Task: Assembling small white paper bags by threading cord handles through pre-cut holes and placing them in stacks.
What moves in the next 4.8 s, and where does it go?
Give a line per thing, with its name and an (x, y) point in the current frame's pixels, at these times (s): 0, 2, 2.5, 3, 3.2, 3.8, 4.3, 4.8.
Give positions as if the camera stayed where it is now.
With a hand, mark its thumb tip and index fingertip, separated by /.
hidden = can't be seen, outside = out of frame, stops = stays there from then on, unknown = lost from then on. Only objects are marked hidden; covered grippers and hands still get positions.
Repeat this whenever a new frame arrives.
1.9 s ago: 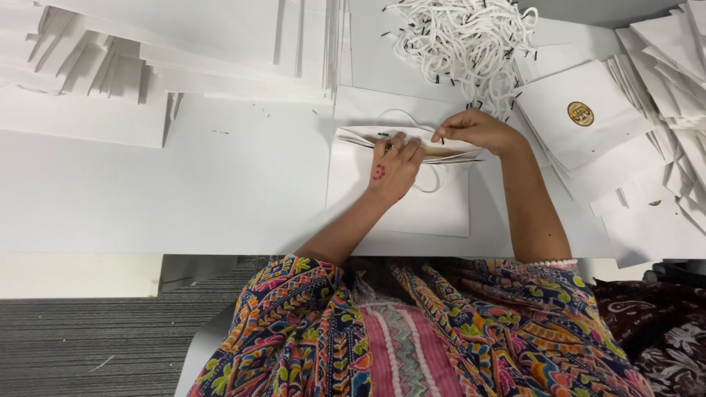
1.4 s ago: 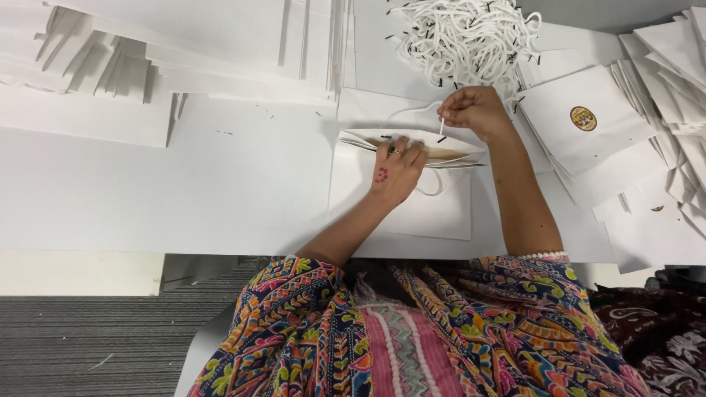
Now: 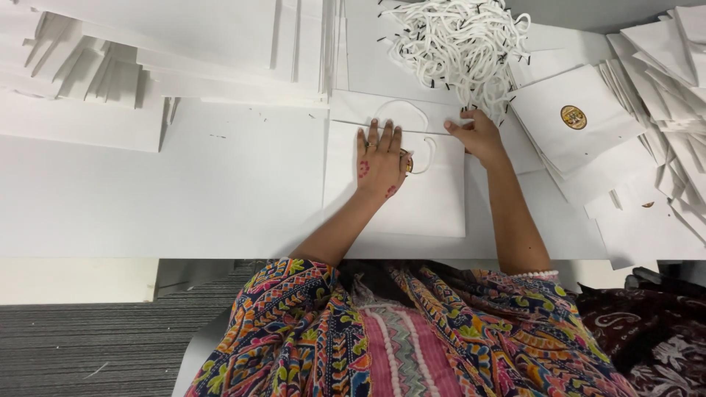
white paper bag with cord handles: (395, 176) hidden (35, 0) outside stops
white paper bag with round logo: (574, 119) (574, 119) (574, 119) (574, 119) (574, 119) (610, 112) (657, 77) (429, 182)
right hand: (446, 125)/(464, 118) (422, 116)/(430, 107) (422, 118)/(430, 111) (466, 103)/(480, 93) (566, 110)/(615, 117) (597, 144)/(631, 154) (582, 133)/(612, 116) (435, 149)/(432, 136)

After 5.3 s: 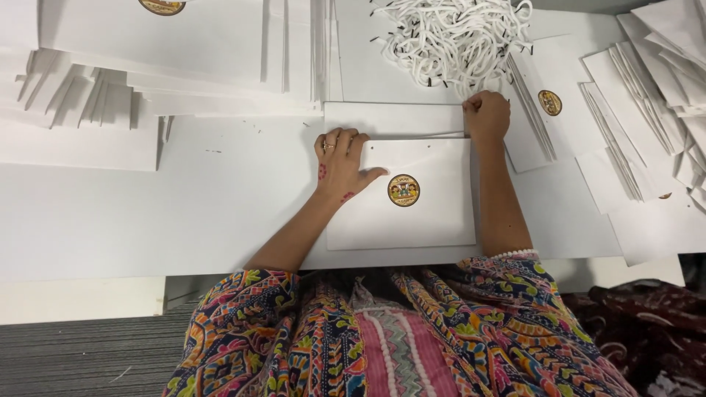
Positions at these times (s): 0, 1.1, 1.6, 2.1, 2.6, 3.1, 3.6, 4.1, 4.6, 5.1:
white paper bag with round logo: (402, 187) (392, 188) (389, 189) (388, 189) (382, 191) stops
white cord with black tips: hidden (480, 118) (457, 120) (364, 204) (353, 200) (352, 201) (351, 203) (353, 203) (353, 205) (358, 198)
left hand: (387, 173)/(366, 139) (384, 170)/(364, 138) (381, 170)/(364, 138) (350, 161)/(360, 138) (349, 150)/(360, 138) (352, 147)/(359, 141) (357, 150)/(357, 143) stops
right hand: (464, 105)/(470, 106) (536, 61)/(535, 62) (488, 92)/(487, 83) (381, 150)/(379, 147) (375, 140)/(372, 141) (375, 150)/(367, 149) (370, 150)/(370, 147) (369, 150)/(365, 144) (373, 147)/(370, 143) (374, 131)/(369, 118)

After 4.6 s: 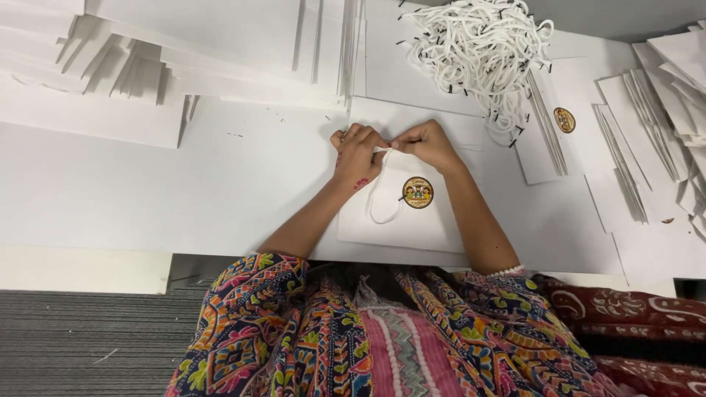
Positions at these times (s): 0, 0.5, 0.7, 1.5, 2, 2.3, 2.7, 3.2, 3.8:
white cord with black tips: (370, 203) (375, 197) (377, 197) (382, 207) (419, 172) (420, 172) (422, 168) stops
left hand: (376, 153)/(382, 149) (380, 153)/(384, 148) (382, 151)/(383, 146) (420, 147)/(424, 133) (432, 164)/(432, 142) (433, 163)/(433, 143) (427, 152)/(434, 149) (424, 153)/(433, 156) (427, 153)/(433, 155)
right hand: (396, 147)/(393, 143) (398, 132)/(394, 118) (408, 118)/(408, 101) (399, 195)/(402, 188) (456, 163)/(456, 156) (450, 159)/(455, 160) (449, 156)/(454, 158) (449, 174)/(452, 158) (449, 171)/(452, 159)

